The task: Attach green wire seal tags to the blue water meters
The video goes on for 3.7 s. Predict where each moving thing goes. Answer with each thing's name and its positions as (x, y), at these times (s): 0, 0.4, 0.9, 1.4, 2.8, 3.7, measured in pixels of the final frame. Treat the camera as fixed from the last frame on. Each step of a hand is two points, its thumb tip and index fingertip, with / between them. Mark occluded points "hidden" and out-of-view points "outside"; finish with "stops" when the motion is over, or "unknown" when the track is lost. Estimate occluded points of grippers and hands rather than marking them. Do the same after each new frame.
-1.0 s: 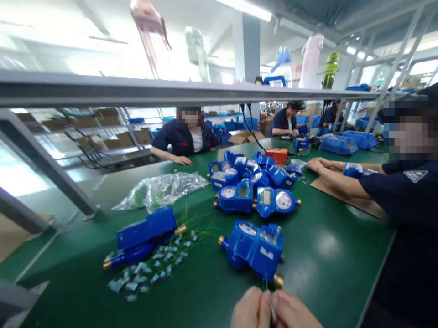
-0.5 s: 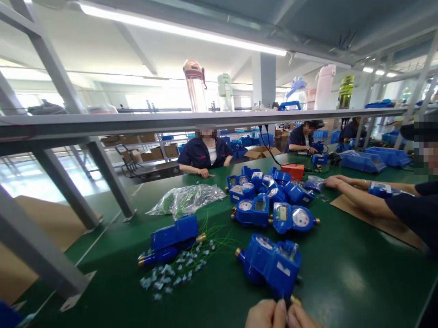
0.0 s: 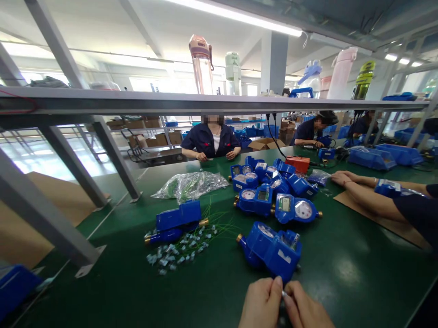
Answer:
blue water meter: (272, 250) (272, 250) (272, 250) (280, 242) outside outside
green wire seal tag: (283, 293) (286, 283) (287, 277) (284, 275) outside hidden
left hand: (282, 277)/(279, 304) (284, 270)/(285, 295) (287, 264)/(286, 288) (264, 239)/(250, 230) (226, 302)/(235, 272) outside

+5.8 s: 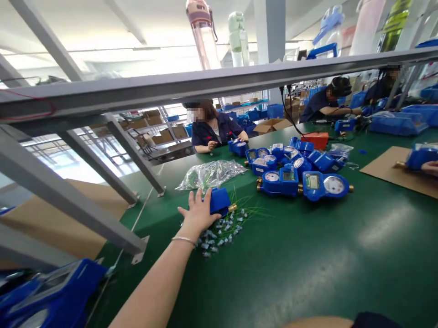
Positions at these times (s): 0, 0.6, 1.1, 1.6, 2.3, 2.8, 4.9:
blue water meter: (216, 203) (179, 203) (257, 302) outside outside outside (330, 250)
left hand: (218, 212)/(209, 190) (184, 224)/(153, 206) outside/(217, 303) outside/(293, 300) outside/(301, 294) outside/(299, 288) unknown

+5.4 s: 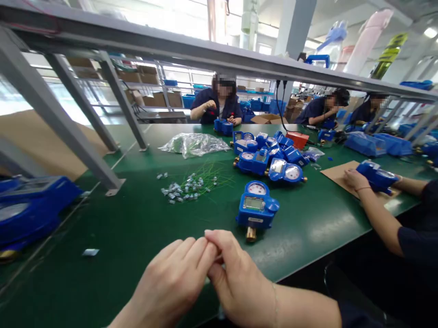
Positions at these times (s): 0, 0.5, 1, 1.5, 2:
blue water meter: (257, 208) (257, 208) (259, 198) (256, 198) (255, 199)
left hand: (207, 256)/(212, 253) (249, 252)/(255, 253) (265, 226)/(250, 201) (257, 223)/(247, 200) (255, 224)/(246, 202)
right hand: (211, 270)/(207, 235) (278, 248)/(272, 244) (296, 222)/(292, 221) (284, 220)/(283, 223) (281, 222)/(280, 225)

